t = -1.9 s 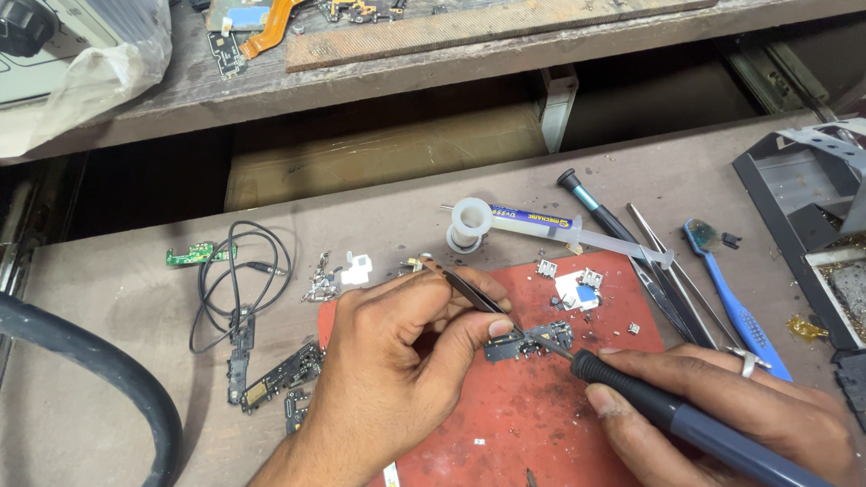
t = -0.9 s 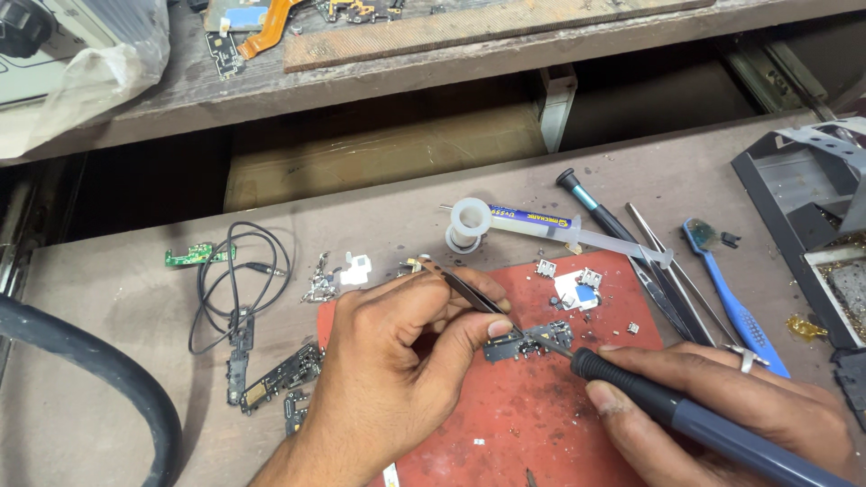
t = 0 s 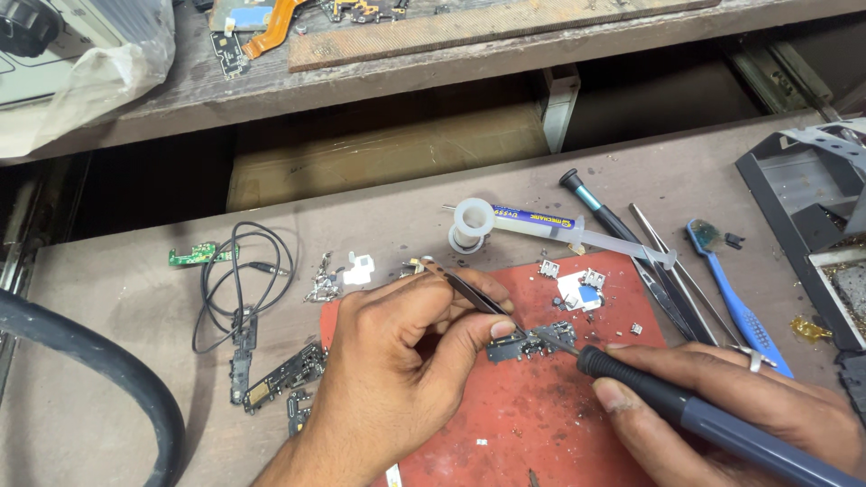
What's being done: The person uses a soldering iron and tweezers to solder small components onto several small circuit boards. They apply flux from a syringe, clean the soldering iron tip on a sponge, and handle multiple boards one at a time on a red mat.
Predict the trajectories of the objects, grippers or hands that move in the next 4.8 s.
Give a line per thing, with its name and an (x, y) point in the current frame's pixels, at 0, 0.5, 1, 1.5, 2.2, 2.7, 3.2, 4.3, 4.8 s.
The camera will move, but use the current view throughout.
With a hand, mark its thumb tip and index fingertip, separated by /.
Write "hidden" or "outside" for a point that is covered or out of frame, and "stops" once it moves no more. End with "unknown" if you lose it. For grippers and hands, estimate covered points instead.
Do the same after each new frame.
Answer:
left hand: (492, 322)/(494, 306) (492, 317)/(495, 300) (493, 323)/(494, 303) (495, 322)/(496, 302) (495, 325)/(497, 308) (492, 322)/(494, 305) (494, 324)/(496, 307) (493, 325)/(495, 308) (489, 325)/(488, 323)
right hand: (608, 394)/(614, 347) (609, 394)/(616, 349) (607, 396)/(614, 348) (610, 396)/(616, 350) (609, 396)/(619, 352) (613, 395)/(622, 352) stops

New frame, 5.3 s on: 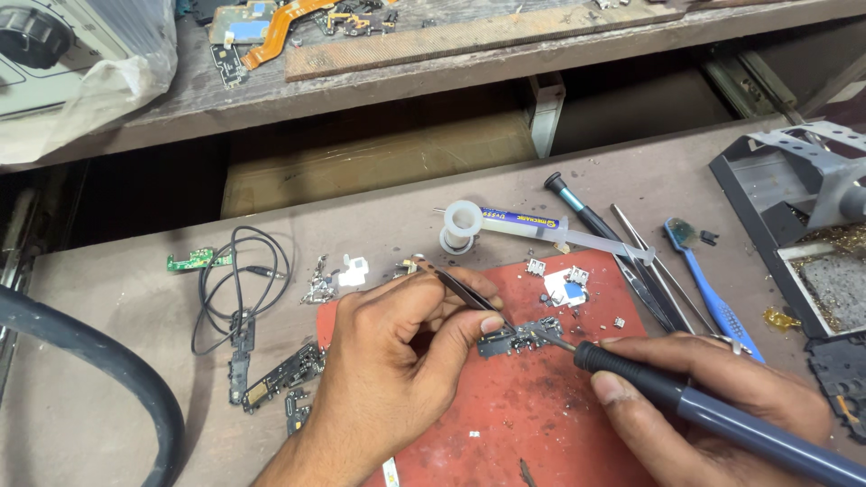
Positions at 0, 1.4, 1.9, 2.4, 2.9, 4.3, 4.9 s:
blue soldering iron with black grip: (682, 400) (796, 355) outside outside outside outside outside
pointed metal tweezers: (464, 291) (480, 272) (465, 278) (408, 290) stops
left hand: (482, 317)/(481, 315) (476, 311)/(501, 247) (427, 315)/(455, 276) (816, 205)/(849, 147) (865, 173)/outside outside (865, 178)/outside
right hand: (607, 384)/(616, 344) (724, 344)/(713, 307) outside outside outside outside outside

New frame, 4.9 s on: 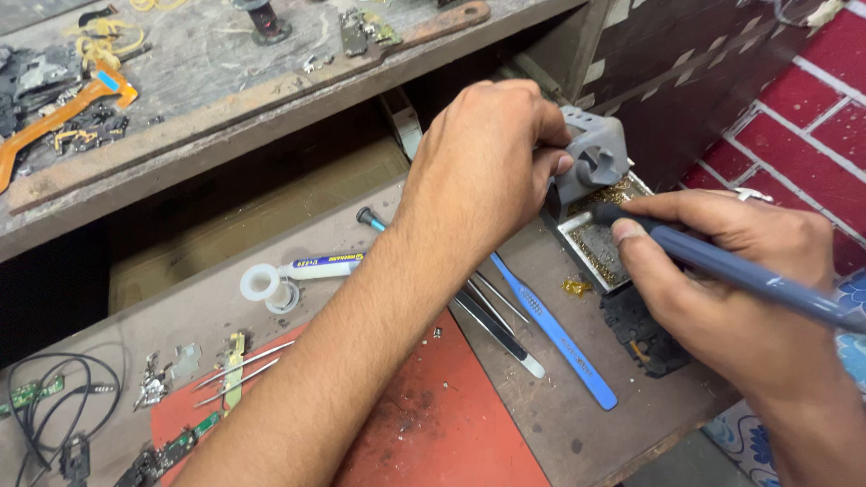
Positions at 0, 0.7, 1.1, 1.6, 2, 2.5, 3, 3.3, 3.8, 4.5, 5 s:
blue soldering iron with black grip: (690, 250) (687, 238) (688, 225) (681, 239) (689, 226) (790, 240) (742, 240) (672, 207) (620, 184) (521, 206) (521, 206)
left hand: (563, 160)/(560, 138) (562, 159)/(564, 139) (560, 159)/(559, 139) (559, 157)/(558, 139) (561, 159)/(559, 138) (566, 157)/(561, 136) (516, 181)/(532, 133) (351, 249)/(350, 174) (386, 261)/(381, 189) (108, 352)/(55, 259) unknown
right hand: (629, 225)/(633, 195) (636, 221)/(638, 197) (639, 218)/(631, 194) (643, 220)/(639, 194) (642, 212)/(643, 183) (819, 218)/(760, 239) (774, 214)/(774, 206) (718, 200)/(715, 163) (648, 144)/(660, 136) (568, 285)/(587, 298) outside

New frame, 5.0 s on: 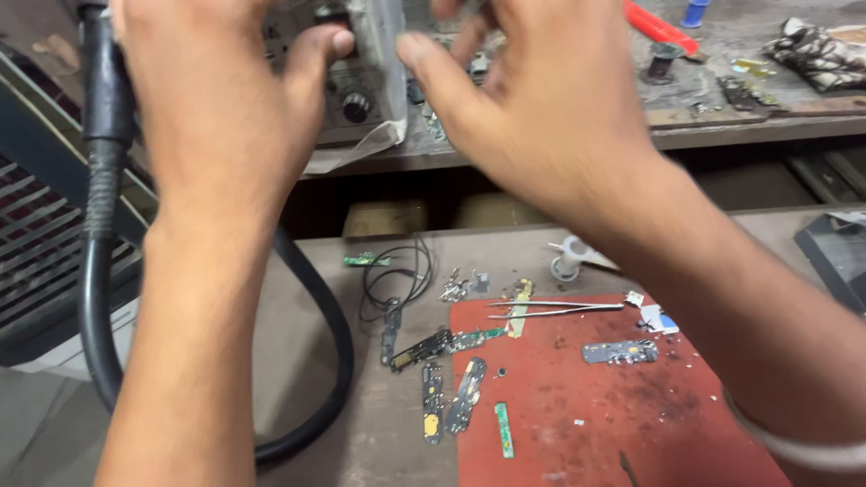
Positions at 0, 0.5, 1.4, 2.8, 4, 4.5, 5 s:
black hot air gun handpiece: (106, 74) (106, 74) (96, 21) (692, 196) (689, 218) (658, 235) (670, 236)
right hand: (416, 52)/(453, 30) (370, 32)/(419, 38) (387, 67)/(394, 6) (705, 277)/(706, 207) (851, 359)/(863, 320) (846, 373)/(857, 341) (688, 343)/(673, 318)

